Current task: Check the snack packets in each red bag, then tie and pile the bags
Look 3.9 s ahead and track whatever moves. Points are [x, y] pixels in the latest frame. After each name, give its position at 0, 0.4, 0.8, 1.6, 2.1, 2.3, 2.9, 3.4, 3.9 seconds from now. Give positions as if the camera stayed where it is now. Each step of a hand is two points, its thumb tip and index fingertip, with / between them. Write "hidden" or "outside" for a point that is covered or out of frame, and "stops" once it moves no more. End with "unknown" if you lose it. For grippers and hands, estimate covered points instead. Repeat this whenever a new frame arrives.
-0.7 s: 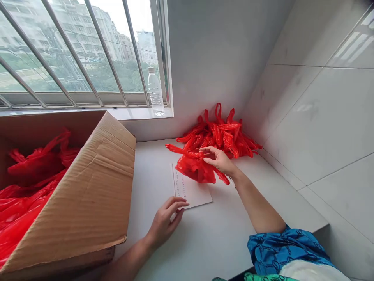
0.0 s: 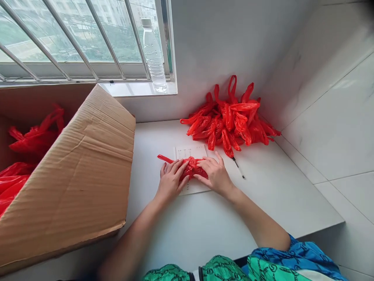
knotted red plastic bag: [192, 169] [190, 176] [188, 176] [191, 176] [192, 170] stops
left hand: [188, 177]/[189, 164] [185, 175]/[186, 165] [178, 175]/[178, 163] [177, 170]/[180, 162] [196, 183]/[193, 163] stops
right hand: [196, 175]/[196, 169] [195, 179]/[198, 173] [206, 173]/[203, 172] [204, 167]/[208, 169] [192, 174]/[194, 158] stops

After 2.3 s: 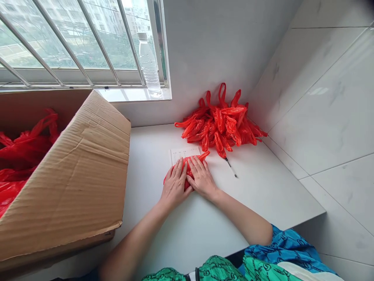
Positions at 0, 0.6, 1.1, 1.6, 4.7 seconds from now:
knotted red plastic bag: [187, 173] [187, 172] [187, 172] [187, 172] [17, 206]
right hand: [187, 176]/[189, 160] [188, 176]/[188, 161] [188, 176]/[188, 161] [187, 176]/[188, 162] [192, 192]/[194, 186]

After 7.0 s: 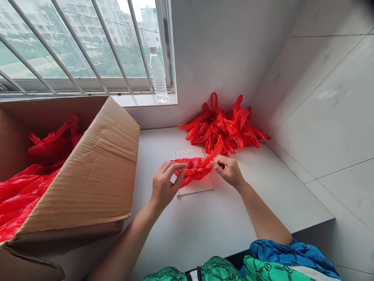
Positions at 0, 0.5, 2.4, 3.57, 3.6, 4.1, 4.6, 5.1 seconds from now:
red and white snack packet: hidden hidden hidden hidden hidden [172, 165] [188, 166] [192, 174]
left hand: [183, 172]/[186, 169] [194, 179]/[194, 176] [167, 172]/[173, 169] [191, 176]/[188, 167] [191, 177]/[188, 166] [176, 168]/[171, 158] [182, 173]/[182, 163] [184, 172]/[184, 171]
right hand: [212, 163]/[217, 172] [198, 179]/[201, 176] [203, 183]/[201, 169] [201, 171]/[196, 164] [201, 172]/[196, 164] [202, 160]/[202, 164] [200, 164]/[199, 169] [194, 169]/[190, 169]

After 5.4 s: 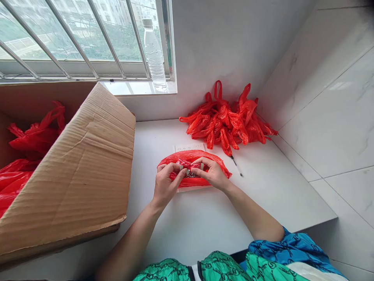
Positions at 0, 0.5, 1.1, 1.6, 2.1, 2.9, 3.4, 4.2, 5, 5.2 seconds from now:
red and white snack packet: [189, 169] [190, 172] [189, 172] [191, 169] [188, 167] hidden hidden hidden [201, 165] [206, 163]
small snack with round white label: hidden hidden hidden hidden hidden hidden [191, 166] [188, 168] [191, 157] [191, 157]
left hand: [185, 170]/[182, 174] [182, 167]/[181, 174] [181, 166]/[182, 171] [187, 171]/[183, 182] [176, 167]/[176, 169] [180, 173]/[182, 163] [181, 177]/[182, 165] [181, 169]/[181, 172] [163, 162]/[158, 152] [171, 169]/[169, 167]
right hand: [192, 170]/[192, 168] [196, 164]/[195, 171] [195, 164]/[195, 170] [197, 162]/[196, 169] [205, 162]/[200, 161] [196, 169]/[196, 166] [198, 164]/[193, 160] [194, 162]/[196, 164] [207, 162]/[205, 159] [230, 154]/[230, 150]

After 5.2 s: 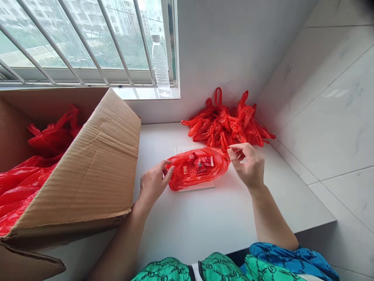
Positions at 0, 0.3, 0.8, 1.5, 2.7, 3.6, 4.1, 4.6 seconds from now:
red plastic bag of snacks: [196, 169] [196, 167] [199, 149] [200, 163] [197, 165] [193, 166] [192, 165] [196, 168]
left hand: [172, 168]/[171, 166] [172, 175]/[174, 170] [153, 116]/[141, 102] [197, 145]/[187, 125] [197, 152]/[193, 158] [191, 145]/[194, 143] [169, 145]/[169, 143] [192, 166]/[188, 161]
right hand: [228, 154]/[228, 150] [226, 155]/[227, 157] [251, 112]/[241, 111] [203, 132]/[192, 129] [191, 144]/[186, 137] [194, 148]/[197, 148] [217, 169]/[218, 169] [201, 174]/[202, 148]

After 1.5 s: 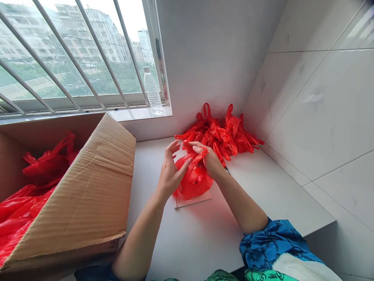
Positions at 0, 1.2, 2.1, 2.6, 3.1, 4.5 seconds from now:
left hand: [189, 159]/[179, 142] [191, 166]/[188, 172] [184, 160]/[188, 157] [165, 161]/[165, 159] [189, 180]/[184, 175] [188, 179]/[186, 169]
right hand: [193, 147]/[184, 145] [183, 159]/[179, 153] [188, 162]/[191, 162] [212, 181]/[213, 181] [198, 187]/[196, 161] [189, 182]/[189, 168]

